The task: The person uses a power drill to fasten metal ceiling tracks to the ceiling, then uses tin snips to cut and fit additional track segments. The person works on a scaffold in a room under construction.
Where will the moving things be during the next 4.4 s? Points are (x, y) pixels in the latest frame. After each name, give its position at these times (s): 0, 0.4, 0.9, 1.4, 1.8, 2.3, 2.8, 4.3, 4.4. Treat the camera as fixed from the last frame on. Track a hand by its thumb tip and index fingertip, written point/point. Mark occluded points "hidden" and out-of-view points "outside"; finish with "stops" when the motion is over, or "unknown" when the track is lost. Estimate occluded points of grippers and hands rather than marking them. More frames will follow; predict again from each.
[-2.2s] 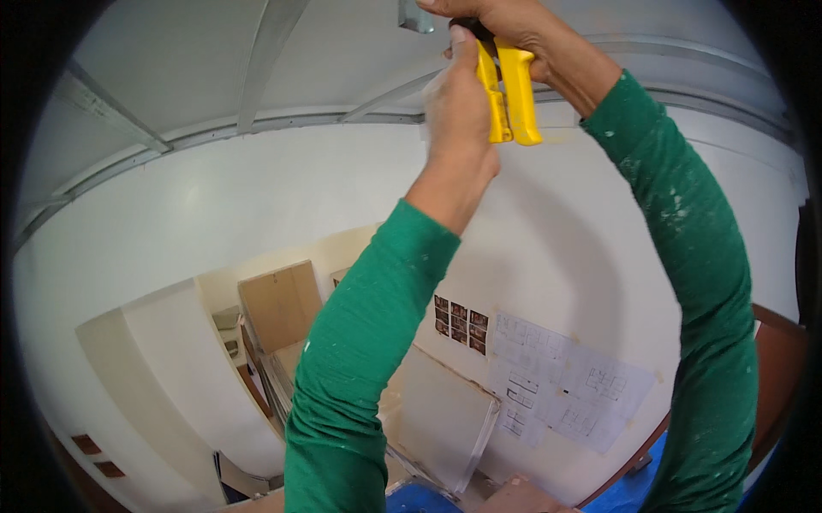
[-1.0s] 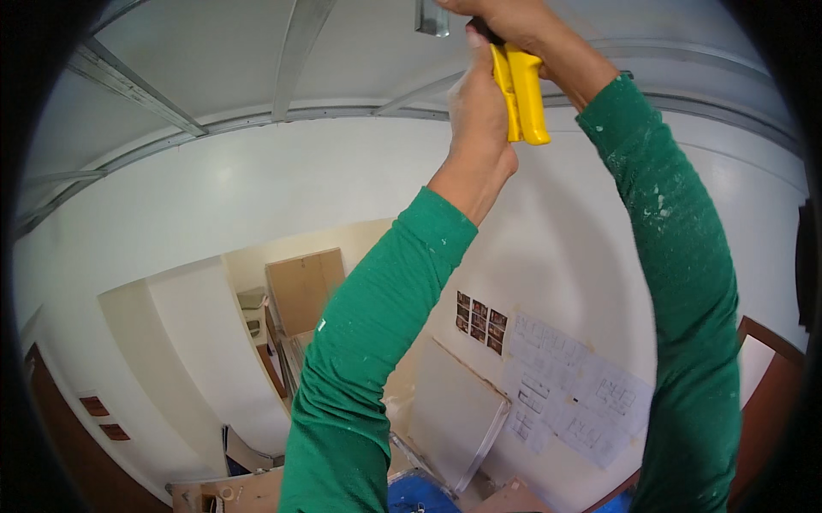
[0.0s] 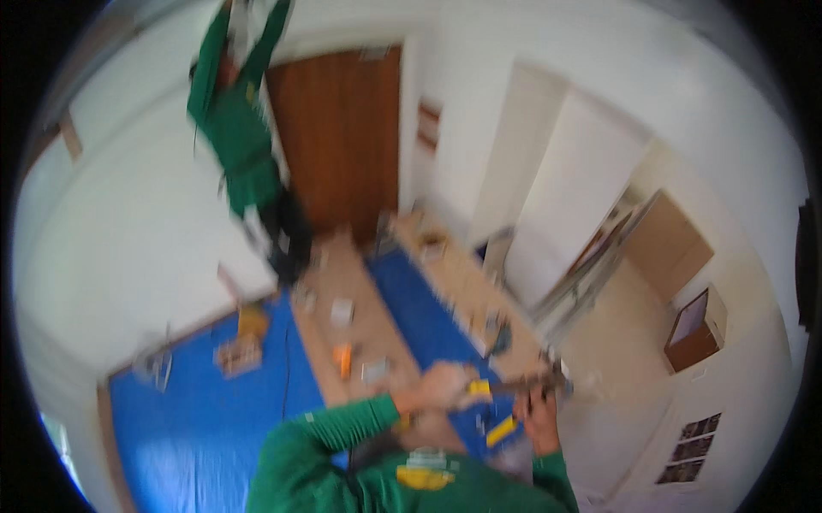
hand rivet gun with yellow handles: (516, 395) (421, 371) (444, 360) (470, 373) (454, 383) (421, 376) (423, 361) (410, 224) (412, 224)
small silver rivet: hidden (382, 347) (433, 330) (472, 346) (433, 360) (389, 337) (406, 323) hidden hidden
left hand: (486, 398)/(475, 384) (378, 340)/(382, 336) (421, 321)/(424, 315) (464, 336)/(466, 330) (442, 359)/(441, 362) (401, 337)/(402, 341) (408, 320)/(412, 324) (393, 180)/(403, 187) (395, 180)/(405, 187)
right hand: (538, 385)/(535, 384) (425, 376)/(429, 370) (431, 369)/(435, 355) (460, 384)/(463, 366) (445, 394)/(449, 381) (407, 385)/(415, 368) (408, 365)/(418, 351) (392, 229)/(404, 218) (394, 228)/(405, 218)

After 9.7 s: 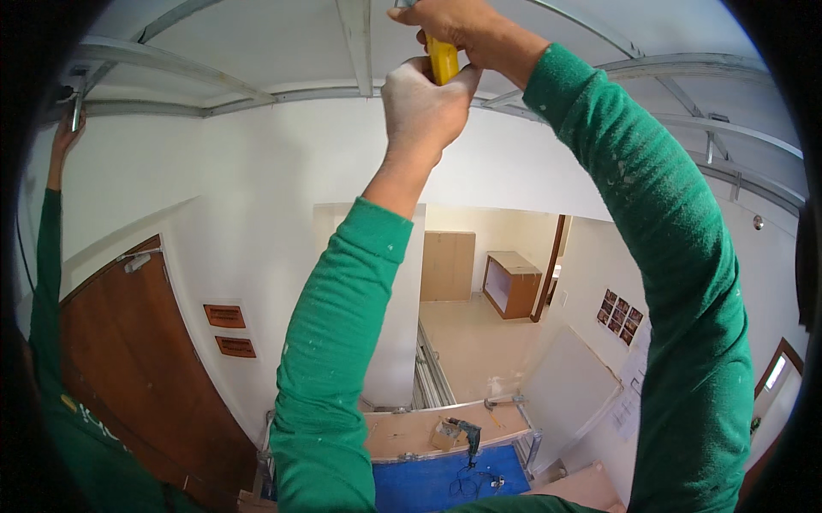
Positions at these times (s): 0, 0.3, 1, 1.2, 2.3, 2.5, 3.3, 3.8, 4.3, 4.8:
hand rivet gun with yellow handles: (441, 45) (470, 28) (432, 58) (483, 16) (579, 301) (521, 347) outside outside (464, 487) (408, 469)
small silver rivet: hidden hidden hidden hidden hidden hidden hidden hidden (444, 438) (407, 415)
left hand: (492, 70)/(469, 75) (493, 63)/(481, 71) (452, 60)/(439, 67) (487, 56)/(483, 67) (508, 257)/(504, 255) (495, 369)/(487, 364) (448, 432)/(441, 436) (443, 434)/(439, 436) (440, 437)/(441, 441) (401, 417)/(400, 420)
right hand: (397, 17)/(418, 32) outside (393, 23)/(401, 22) outside (583, 263)/(577, 261) (545, 355)/(531, 355) (504, 499)/(494, 506) (507, 500)/(498, 508) (474, 457)/(472, 462) (418, 431)/(414, 438)

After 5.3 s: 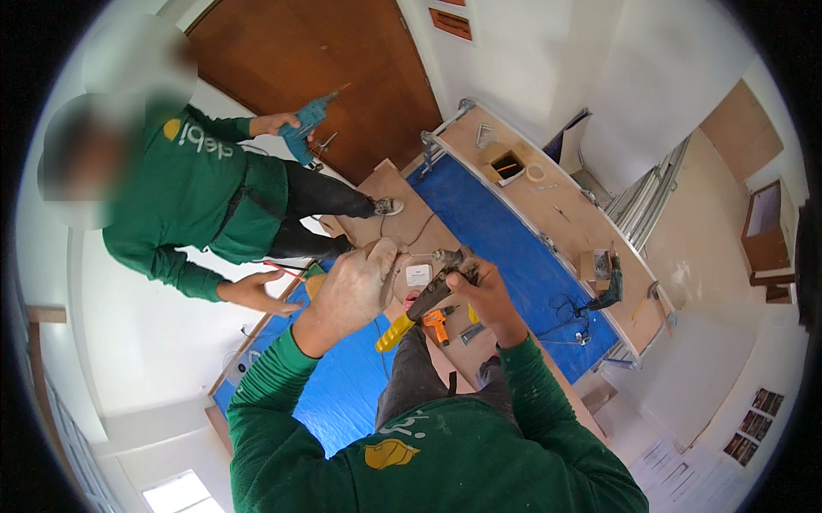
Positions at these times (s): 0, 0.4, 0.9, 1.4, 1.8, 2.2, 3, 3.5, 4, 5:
hand rivet gun with yellow handles: (434, 292) (412, 301) (370, 272) (303, 234) (303, 234) (303, 234) hidden hidden hidden hidden
yellow and black tin snips: (525, 375) (525, 375) (525, 375) (525, 375) (525, 375) (525, 375) (511, 362) (512, 386) (588, 449) outside
small silver rivet: (417, 255) (368, 291) hidden hidden hidden hidden hidden hidden hidden hidden
left hand: (396, 262)/(396, 251) (361, 301)/(361, 283) (307, 320)/(290, 311) (339, 355)/(331, 349) (372, 365)/(374, 348) (371, 360)/(365, 359) (401, 337)/(400, 317) (468, 369)/(472, 361) (592, 466)/(599, 462) outside
right hand: (447, 279)/(447, 275) (405, 300)/(406, 296) (355, 278)/(356, 277) (327, 274)/(339, 242) (499, 423)/(502, 429) (486, 437)/(481, 442) (503, 377)/(516, 383) (502, 390)/(503, 382) (581, 459)/(582, 450) outside

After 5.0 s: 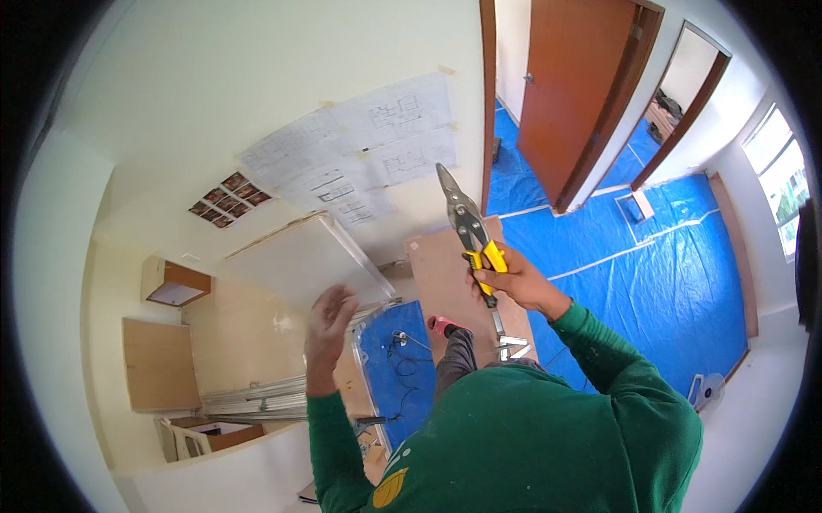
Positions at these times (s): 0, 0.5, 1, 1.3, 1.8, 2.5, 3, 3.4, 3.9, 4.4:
yellow and black tin snips: (473, 237) (344, 158) (301, 74) (279, 82) (262, 7) hidden hidden hidden hidden hidden
left hand: (352, 310)/(345, 293) (333, 220)/(312, 211) (298, 86)/(286, 77) (279, 66)/(267, 77) outside unknown
right hand: (477, 277)/(472, 265) (378, 183)/(379, 167) (324, 71)/(315, 65) (297, 66)/(289, 59) outside unknown

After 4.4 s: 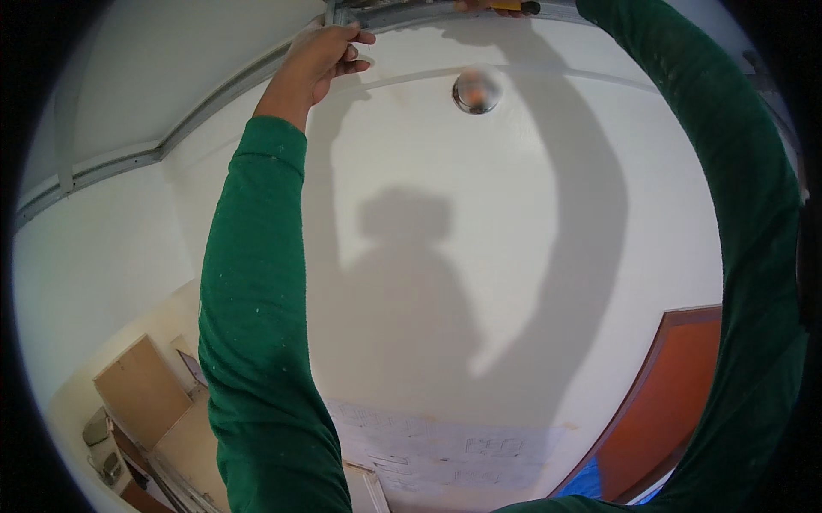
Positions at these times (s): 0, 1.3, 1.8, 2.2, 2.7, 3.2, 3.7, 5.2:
yellow and black tin snips: (495, 5) (468, 3) (438, 31) (502, 9) (413, 232) (313, 354) (398, 339) (434, 2)
left hand: (355, 32)/(353, 29) (351, 36)/(361, 47) (350, 32)/(358, 44) (352, 16)/(322, 23) (406, 246)/(412, 231) (328, 372)/(348, 356) (378, 354)/(376, 358) (346, 36)/(345, 38)
right hand: (467, 13)/(510, 13) (473, 21)/(498, 20) (477, 18)/(483, 15) outside (449, 290)/(448, 249) (363, 373)/(359, 338) (409, 395)/(382, 364) (467, 29)/(495, 25)

